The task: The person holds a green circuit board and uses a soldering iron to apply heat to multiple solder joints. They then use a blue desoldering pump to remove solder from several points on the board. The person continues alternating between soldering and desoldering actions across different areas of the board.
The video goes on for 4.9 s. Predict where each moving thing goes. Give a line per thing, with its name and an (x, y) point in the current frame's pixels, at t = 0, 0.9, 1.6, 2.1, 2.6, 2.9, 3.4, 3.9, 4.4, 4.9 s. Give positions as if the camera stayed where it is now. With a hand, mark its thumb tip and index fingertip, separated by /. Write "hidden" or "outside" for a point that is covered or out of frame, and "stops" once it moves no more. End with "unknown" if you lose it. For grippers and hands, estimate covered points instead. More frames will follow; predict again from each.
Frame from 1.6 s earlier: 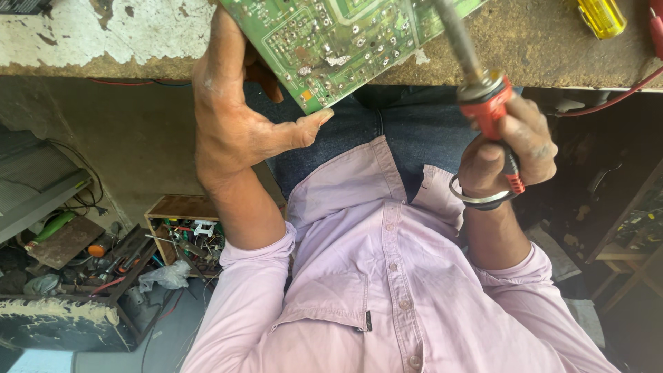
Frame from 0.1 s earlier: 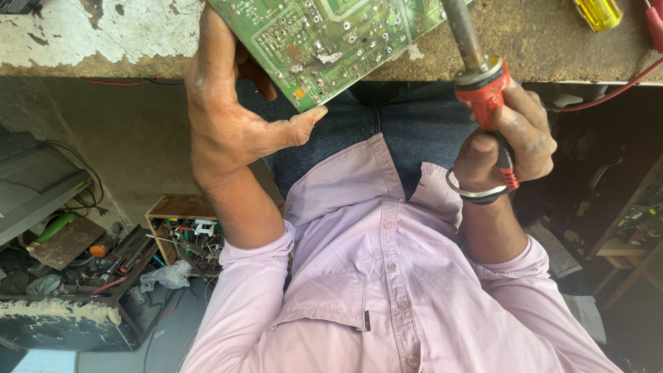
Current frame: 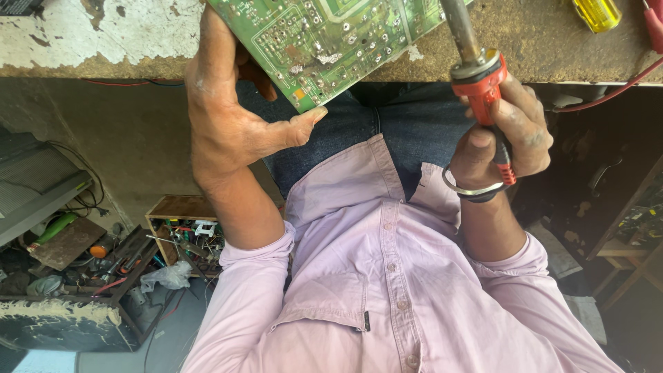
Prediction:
green circuit board: (326, 34) (323, 38) (329, 15) (335, 19) (334, 21) (335, 22) (336, 23) (337, 25) (339, 25) (293, 16)
red-handled soldering iron: (480, 85) (463, 92) (477, 82) (474, 85) (471, 86) (467, 89) (475, 88) stops
left hand: (330, 109)/outside (320, 107)/outside (324, 101)/outside (326, 101)/outside (324, 104)/outside (323, 106)/outside (328, 105)/outside (329, 104)/outside (330, 104)/outside (329, 106)/(240, 14)
right hand: (474, 147)/(496, 102) (450, 139)/(476, 108) (471, 140)/(492, 103) (467, 137)/(488, 104) (460, 142)/(482, 111) (453, 140)/(475, 113) (467, 141)/(488, 111) (466, 141)/(487, 112) (467, 142)/(489, 108) (480, 152)/(500, 104)

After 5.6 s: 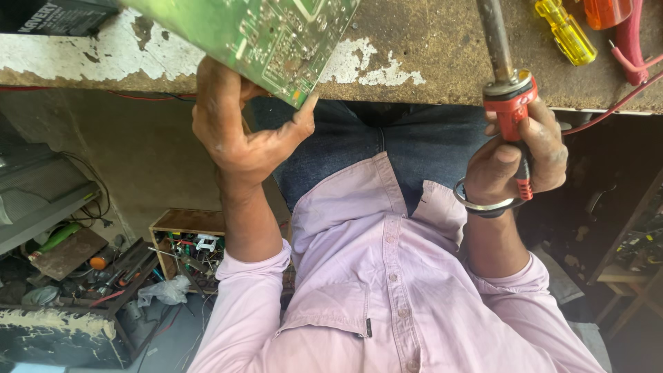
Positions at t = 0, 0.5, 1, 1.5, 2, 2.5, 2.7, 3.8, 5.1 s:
green circuit board: (264, 29) (283, 32) (299, 29) (289, 31) (290, 30) (290, 30) (290, 31) (353, 38) (358, 17)
red-handled soldering iron: (510, 102) (487, 113) (476, 104) (470, 101) (466, 96) (456, 95) (454, 98) (500, 95) (487, 105)
left hand: (313, 96)/(234, 49) (296, 109)/(195, 27) (306, 91)/(209, 23) (316, 108)/(220, 38) (319, 109)/(226, 48) (321, 110)/(232, 46) (322, 106)/(234, 48) (329, 139)/(274, 32) (360, 147)/(289, 32)
right hand: (506, 162)/(530, 125) (484, 169)/(494, 128) (471, 157)/(488, 121) (463, 152)/(483, 119) (461, 148)/(479, 116) (443, 146)/(466, 117) (440, 149)/(463, 122) (494, 161)/(518, 115) (507, 165)/(518, 123)

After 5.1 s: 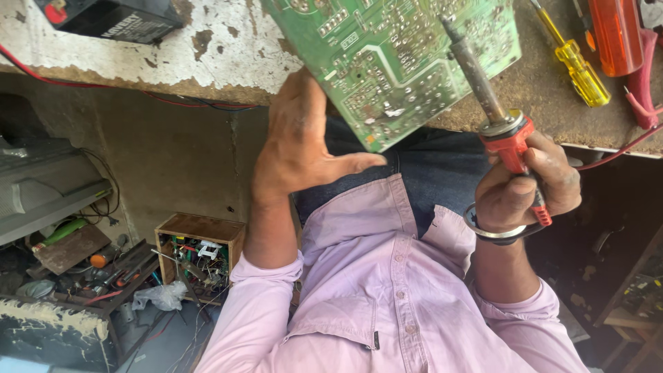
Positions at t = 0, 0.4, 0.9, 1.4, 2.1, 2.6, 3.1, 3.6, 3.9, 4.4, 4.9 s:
green circuit board: (399, 50) (411, 49) (428, 54) (399, 41) (458, 84) (420, 21) stops
red-handled soldering iron: (507, 137) (542, 124) (543, 121) (556, 131) hidden hidden hidden hidden hidden hidden outside
left hand: (385, 165)/(334, 57) (390, 180)/(346, 107) outside/(323, 8) (309, 61)/(300, 30) (382, 95)/(368, 59) (467, 135)/(448, 114) (469, 100)/(451, 82) (470, 104)/(456, 83) (475, 106)/(466, 82) (507, 145)/(516, 117) (356, 200)/(375, 166)
right hand: (523, 193)/(534, 155) (562, 186)/(577, 147) (564, 179)/(574, 140) (570, 193)/(586, 152) unknown

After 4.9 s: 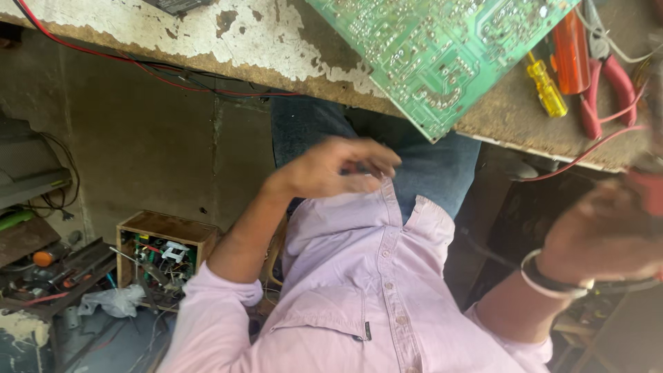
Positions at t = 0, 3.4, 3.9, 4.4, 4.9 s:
green circuit board: (435, 41) hidden hidden hidden (438, 129)
red-handled soldering iron: (651, 181) (468, 191) (470, 191) (488, 191) (487, 188)
right hand: (662, 229)/(647, 198) (450, 221)/(470, 203) (453, 223)/(475, 202) (479, 231)/(497, 201) (480, 229)/(500, 198)

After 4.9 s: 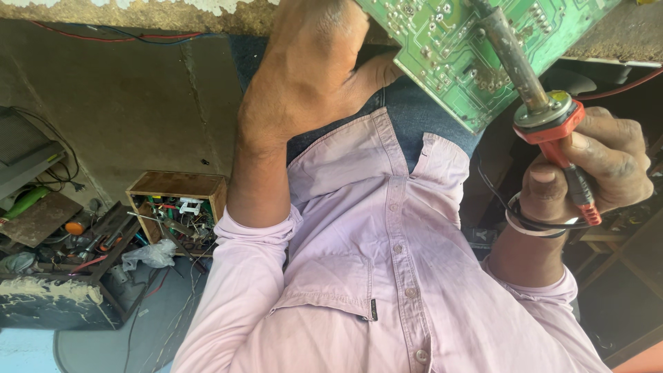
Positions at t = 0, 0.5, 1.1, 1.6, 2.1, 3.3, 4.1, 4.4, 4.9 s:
green circuit board: (477, 41) (478, 40) (475, 41) (475, 31) (471, 25) (480, 22) (472, 19) stops
red-handled soldering iron: (547, 122) (558, 130) (562, 132) (542, 130) (540, 142) (554, 125) (553, 128) (553, 129) (560, 130)
left hand: (405, 69)/(378, 20) (401, 67)/(374, 31) (401, 70)/(369, 37) (375, 128)/(376, 37) (380, 127)/(375, 27) (390, 115)/(362, 29) (393, 120)/(367, 29) (396, 122)/(368, 32) (396, 124)/(341, 64)
right hand: (534, 180)/(564, 135) (548, 189)/(579, 148) (547, 186)/(578, 147) (540, 185)/(564, 145) (532, 194)/(562, 157) (550, 184)/(582, 144) (545, 181)/(577, 144) (543, 181)/(579, 145) (549, 188)/(583, 150)

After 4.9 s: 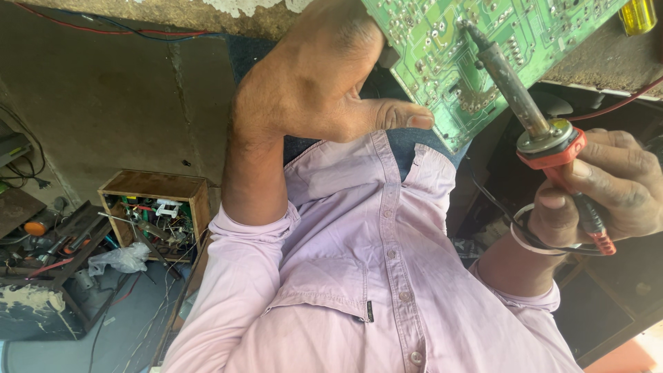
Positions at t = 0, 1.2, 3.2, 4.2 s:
green circuit board: (482, 44) (467, 12) outside outside
red-handled soldering iron: (550, 146) (508, 164) hidden outside
left hand: (400, 135)/(350, 75) (409, 119)/(402, 26) (456, 159)/(447, 143) (227, 167)/(261, 157)
right hand: (539, 200)/(570, 165) (491, 197)/(511, 183) unknown

